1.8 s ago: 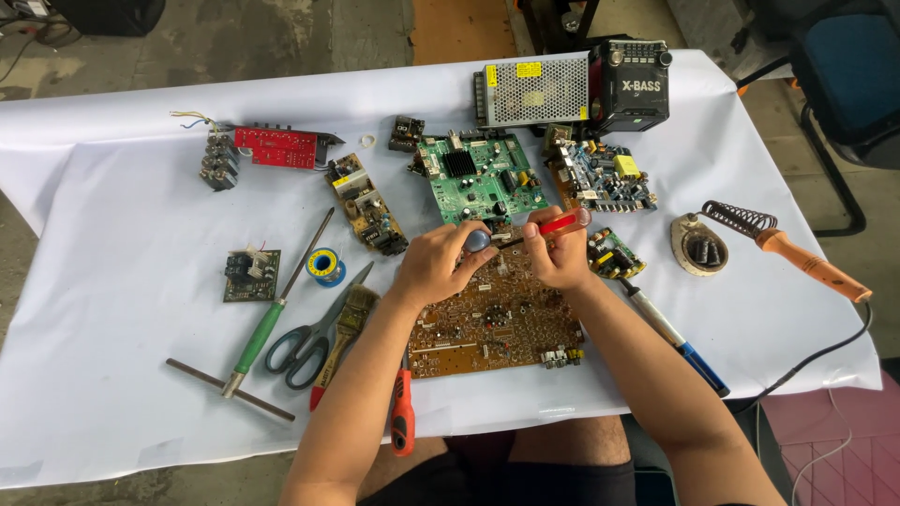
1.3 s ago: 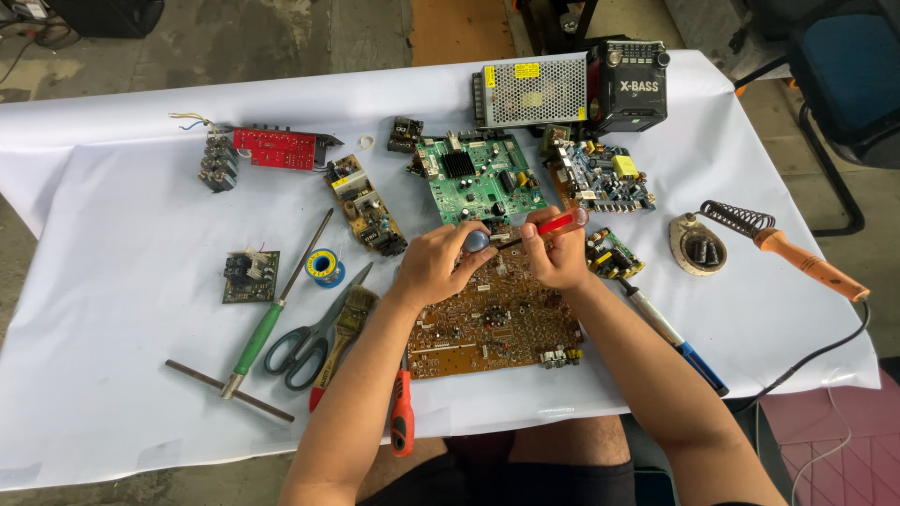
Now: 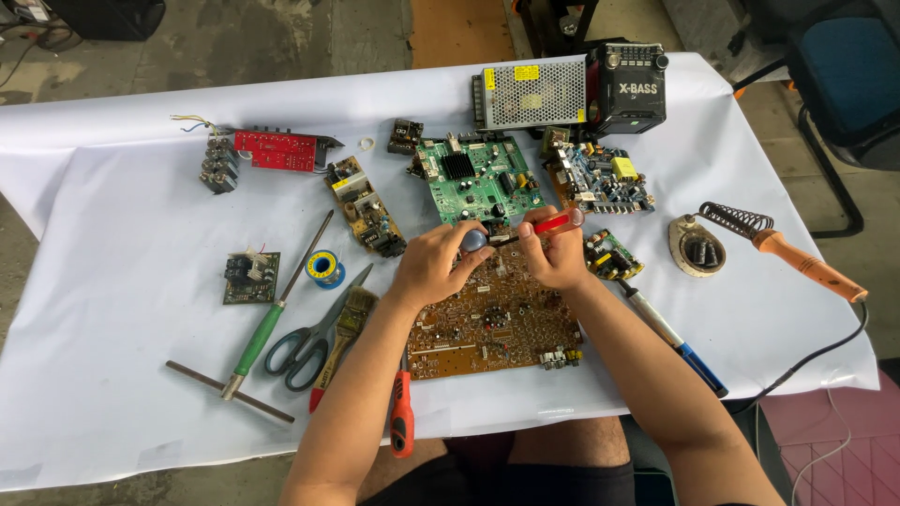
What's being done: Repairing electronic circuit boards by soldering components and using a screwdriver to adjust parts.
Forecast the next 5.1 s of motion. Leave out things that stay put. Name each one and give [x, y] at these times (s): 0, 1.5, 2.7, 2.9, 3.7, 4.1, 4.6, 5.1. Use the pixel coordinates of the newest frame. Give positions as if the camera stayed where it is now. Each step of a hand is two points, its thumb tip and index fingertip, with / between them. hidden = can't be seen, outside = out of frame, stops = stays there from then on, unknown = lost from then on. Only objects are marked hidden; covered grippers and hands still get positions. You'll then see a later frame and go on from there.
red-handled screwdriver: [544, 225] [567, 206] [554, 226] [551, 228] [539, 234] stops
right hand: [524, 224]/[519, 226] [551, 199]/[547, 207] [535, 219]/[531, 221] [532, 221]/[529, 223] [517, 230]/[516, 231] stops

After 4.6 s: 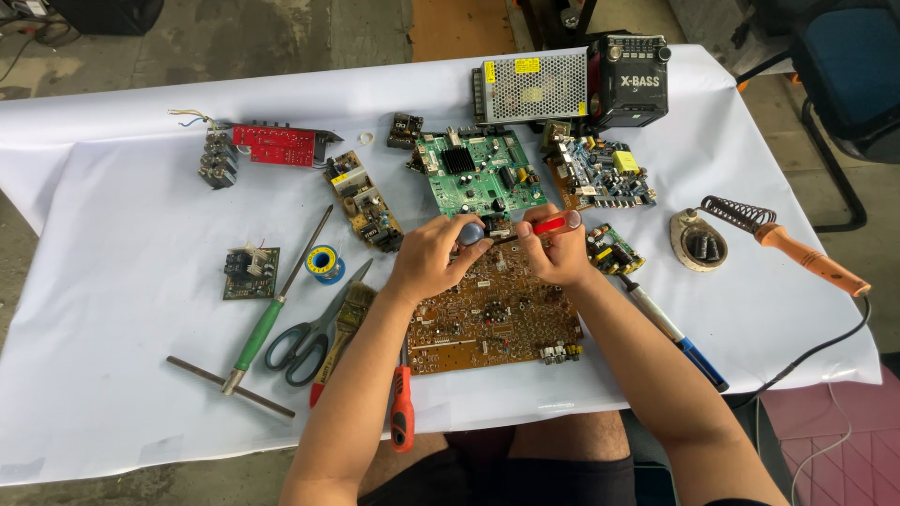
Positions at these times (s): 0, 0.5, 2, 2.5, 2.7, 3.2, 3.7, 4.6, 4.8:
red-handled screwdriver: [543, 226] [543, 227] [543, 227] [543, 228] [540, 230] [533, 244] [525, 252] stops
left hand: [489, 244]/[481, 227] [489, 244]/[483, 227] [489, 246]/[484, 228] [489, 245]/[482, 228] [488, 246]/[481, 229] [484, 241]/[471, 233] [488, 248]/[471, 243] stops
right hand: [521, 223]/[518, 224] [519, 222]/[516, 224] [522, 222]/[519, 225] [521, 223]/[518, 226] [518, 225]/[515, 227] [510, 240]/[507, 241] [501, 250]/[498, 248] stops

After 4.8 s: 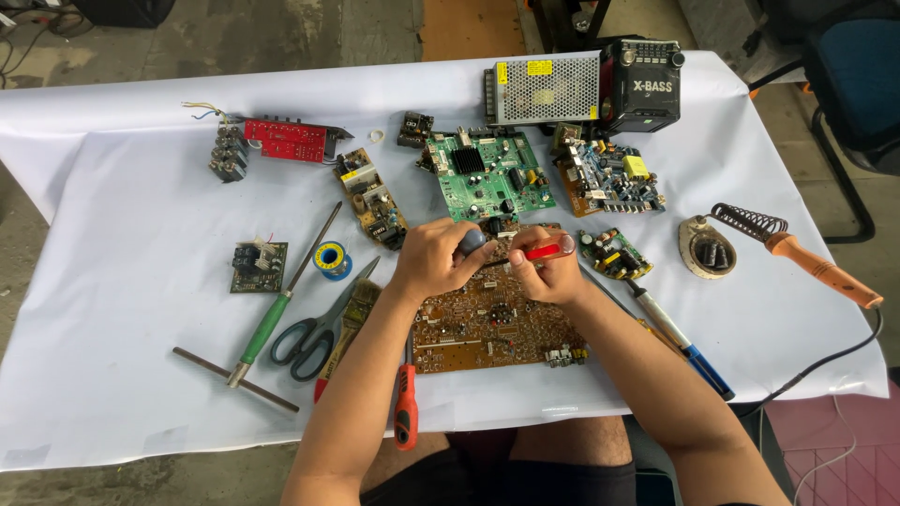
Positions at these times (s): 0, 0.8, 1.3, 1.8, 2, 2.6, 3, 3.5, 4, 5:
red-handled screwdriver: [536, 254] [546, 234] stops
right hand: [512, 249]/[507, 248] [523, 231]/[520, 233] stops

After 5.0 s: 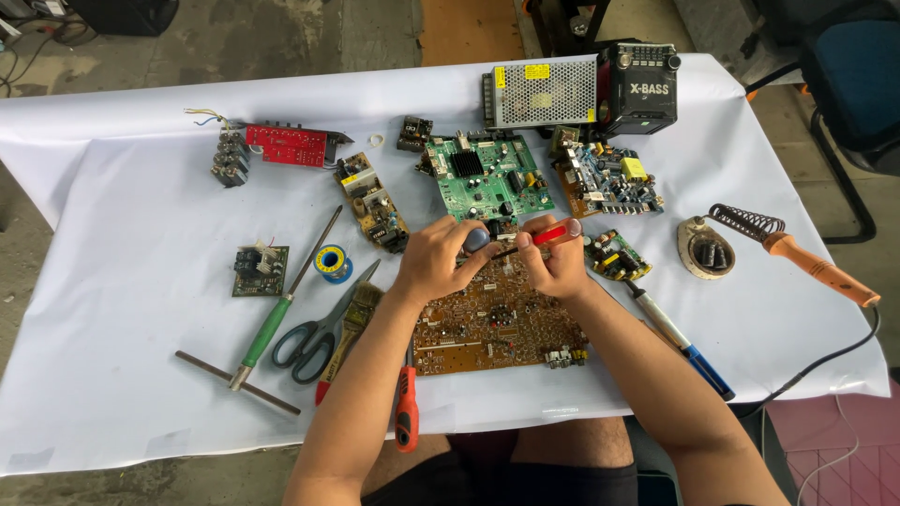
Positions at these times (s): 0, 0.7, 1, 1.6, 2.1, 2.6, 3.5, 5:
red-handled screwdriver: [543, 236] [544, 237] [542, 236] [545, 234] [546, 232] [547, 233] [541, 246] [539, 254]
right hand: [524, 233]/[521, 237] [522, 232]/[518, 238] [521, 233]/[518, 236] [525, 229]/[522, 234] [527, 227]/[523, 232] [527, 230]/[524, 233] [517, 242]/[515, 244] [517, 252]/[521, 258]

